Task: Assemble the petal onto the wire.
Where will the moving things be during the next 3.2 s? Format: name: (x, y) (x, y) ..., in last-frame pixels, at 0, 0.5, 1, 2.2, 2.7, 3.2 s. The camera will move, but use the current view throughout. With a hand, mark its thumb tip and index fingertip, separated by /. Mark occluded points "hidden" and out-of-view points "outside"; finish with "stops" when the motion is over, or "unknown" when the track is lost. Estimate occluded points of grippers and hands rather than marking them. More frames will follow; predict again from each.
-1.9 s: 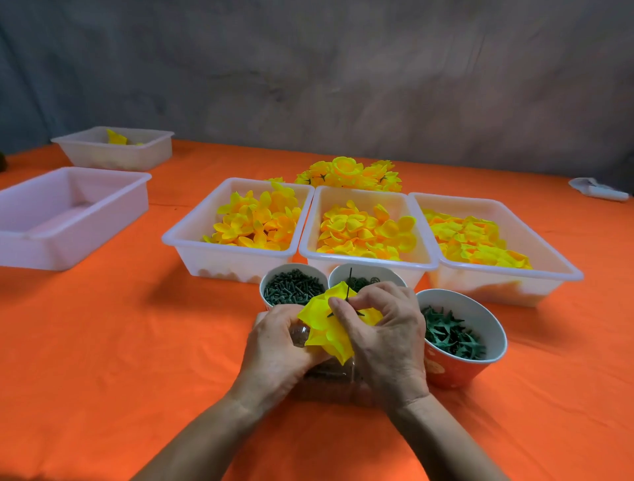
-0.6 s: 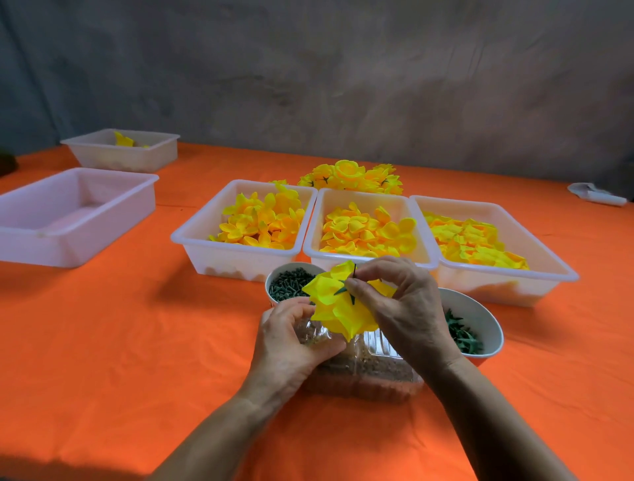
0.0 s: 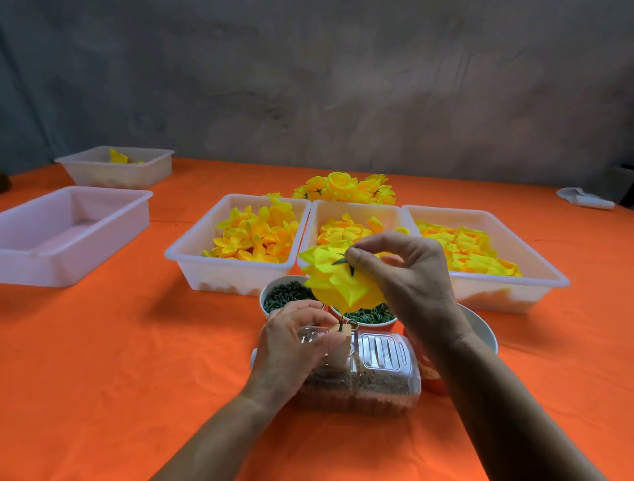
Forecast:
yellow artificial rose: (342, 278) (419, 231) (405, 231) (387, 257) (380, 258) (387, 252)
left hand: (350, 335)/(342, 317) (348, 302)/(333, 284) (387, 216)/(372, 216) (380, 234)/(371, 218) (364, 260)/(371, 215) (381, 263)/(380, 251)
right hand: (343, 251)/(346, 254) (413, 236)/(412, 234) (402, 236)/(390, 236) unknown

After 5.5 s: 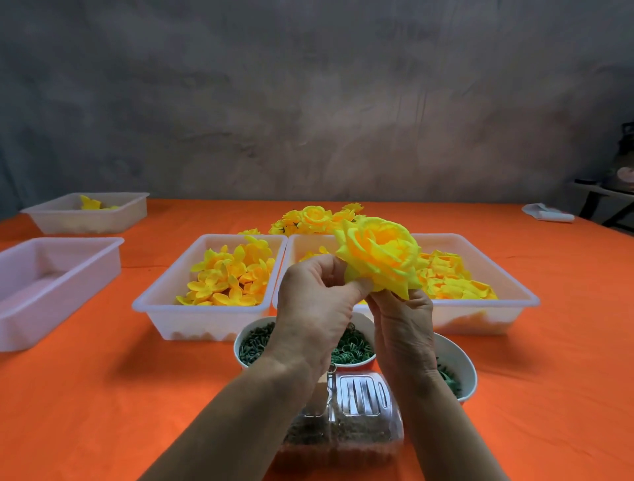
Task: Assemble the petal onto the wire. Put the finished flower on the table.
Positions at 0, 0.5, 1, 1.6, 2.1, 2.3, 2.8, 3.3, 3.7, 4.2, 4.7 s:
yellow artificial rose: (379, 255) (379, 266) (379, 276) (355, 285) (372, 267) (367, 267) (352, 262) (356, 235) (344, 213) stops
left hand: (377, 274)/(371, 274) (350, 248)/(346, 257) (340, 258)/(337, 255) (338, 255)/(335, 252) (345, 250)/(340, 263) (345, 264)/(329, 260) (315, 251)/(308, 246) (295, 262)/(297, 260) (293, 268)/(295, 267) (254, 277)/(259, 277) (202, 264)/(208, 263)

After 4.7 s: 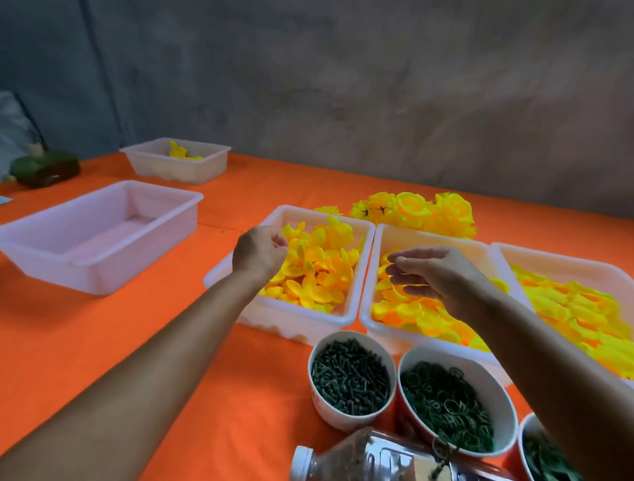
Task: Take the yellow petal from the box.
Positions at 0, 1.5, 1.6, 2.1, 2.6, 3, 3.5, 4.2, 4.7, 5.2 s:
small yellow petal piece: hidden hidden hidden (338, 251) (340, 245) (336, 242) (334, 228) (335, 243) (335, 249) (328, 260)
left hand: (281, 248)/(287, 247) (331, 271)/(325, 264) (331, 272)/(325, 266) (323, 246)/(323, 241) (329, 229)/(327, 229) (325, 223)/(323, 225) (331, 233)/(331, 223) (331, 232)/(328, 235) (325, 245)/(329, 239) (302, 284)/(314, 297)
right hand: (394, 260)/(386, 260) (337, 266)/(332, 256) (339, 264)/(334, 255) (354, 250)/(347, 243) (346, 244)/(347, 241) (345, 244)/(346, 243) (338, 239)/(342, 230) (340, 239)/(347, 251) (343, 248)/(340, 241) (407, 230)/(405, 227)

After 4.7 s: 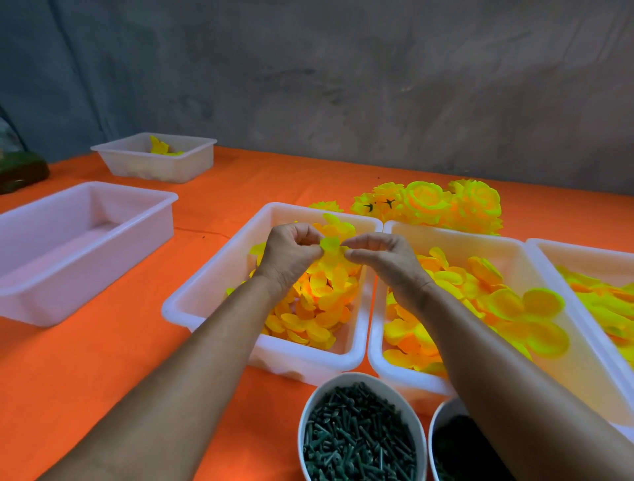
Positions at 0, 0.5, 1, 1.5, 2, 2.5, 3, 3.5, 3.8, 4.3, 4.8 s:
small yellow petal piece: (333, 258) (320, 272) (307, 287) (294, 301) stops
round-lobed yellow petal piece: (525, 319) (525, 319) (525, 319) (525, 319) (525, 319) (525, 319) (450, 274) (450, 269) (447, 272) (427, 243) (428, 255)
round-lobed yellow petal piece: hidden hidden hidden hidden hidden hidden hidden hidden hidden (484, 284) (495, 291)
left hand: (322, 251)/(326, 245) (294, 303)/(310, 318) (398, 255)/(412, 257) (407, 264)/(417, 265) (409, 266)/(417, 268) (409, 266)/(416, 268) (470, 243)/(436, 254) (429, 248)/(414, 262) (418, 251)/(409, 254) (402, 225)/(395, 221) (414, 234)/(395, 238)
right hand: (344, 255)/(340, 246) (427, 229)/(424, 226) (468, 301)/(454, 276) (538, 278)/(525, 259) (535, 301)/(548, 277) (560, 299)/(552, 290) (459, 282)/(473, 275) (466, 267)/(469, 272) (459, 265)/(476, 277) (459, 276)/(467, 271) (473, 272)/(485, 273)

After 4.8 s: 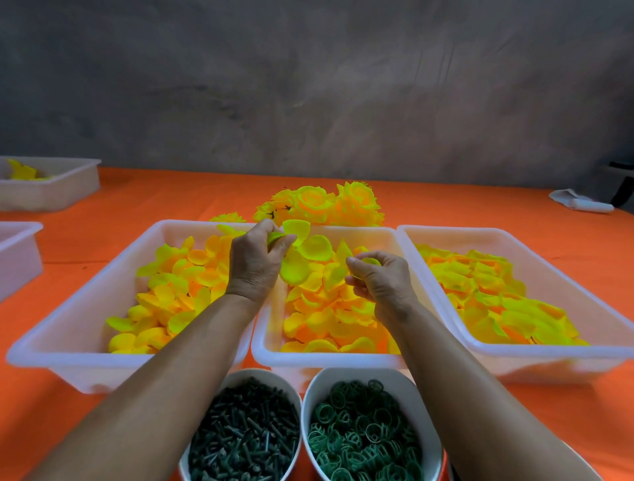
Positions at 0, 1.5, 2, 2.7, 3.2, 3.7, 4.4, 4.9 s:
round-lobed yellow petal piece: (300, 249) (333, 275) (316, 291) stops
round-lobed yellow petal piece: (342, 269) (358, 313) (358, 313) hidden hidden hidden hidden hidden
pointed yellow petal piece: hidden hidden hidden (496, 309) (428, 254) (413, 272) (414, 267) (443, 250)
left hand: (293, 232)/(278, 238) (334, 277)/(326, 276) (345, 278)/(337, 241) (396, 260)/(391, 254) (403, 253)/(398, 247) (406, 269)/(401, 272) (409, 262)/(406, 253) (436, 262)/(434, 254)
right hand: (345, 259)/(353, 257) (349, 292)/(348, 272) (432, 246)/(431, 233) (510, 292)/(508, 292) (445, 245)/(444, 248) (417, 265)/(412, 264) (423, 259)/(418, 261) (430, 257)/(455, 267)

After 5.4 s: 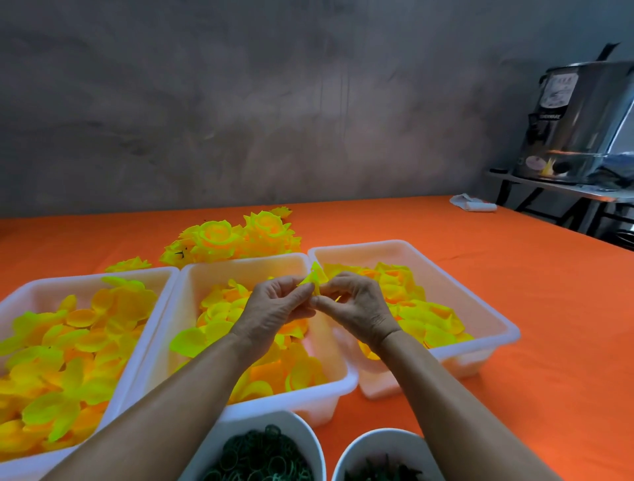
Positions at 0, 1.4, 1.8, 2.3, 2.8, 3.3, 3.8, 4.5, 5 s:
pointed yellow petal piece: (316, 277) (315, 289) (315, 285) (321, 286) (321, 287) (322, 290) (312, 274) (304, 270) (303, 265)
pointed yellow petal piece: hidden (362, 284) (359, 299) hidden hidden hidden hidden hidden hidden
pointed yellow petal piece: hidden hidden hidden hidden hidden hidden hidden (360, 265) (362, 293)
left hand: (312, 286)/(319, 287) (307, 279)/(304, 279) (306, 275)/(306, 275) (311, 281)/(310, 279) (319, 289)/(313, 275) (326, 298)/(325, 293) (312, 280)/(315, 269) (306, 274)/(315, 264) (303, 271)/(308, 263)
right hand: (309, 298)/(315, 296) (373, 272)/(374, 276) (365, 262)/(366, 265) (329, 285)/(332, 292) (316, 291)/(345, 296) (314, 292)/(333, 299) (334, 275)/(331, 279) (366, 259)/(372, 279) (381, 290)/(378, 274)

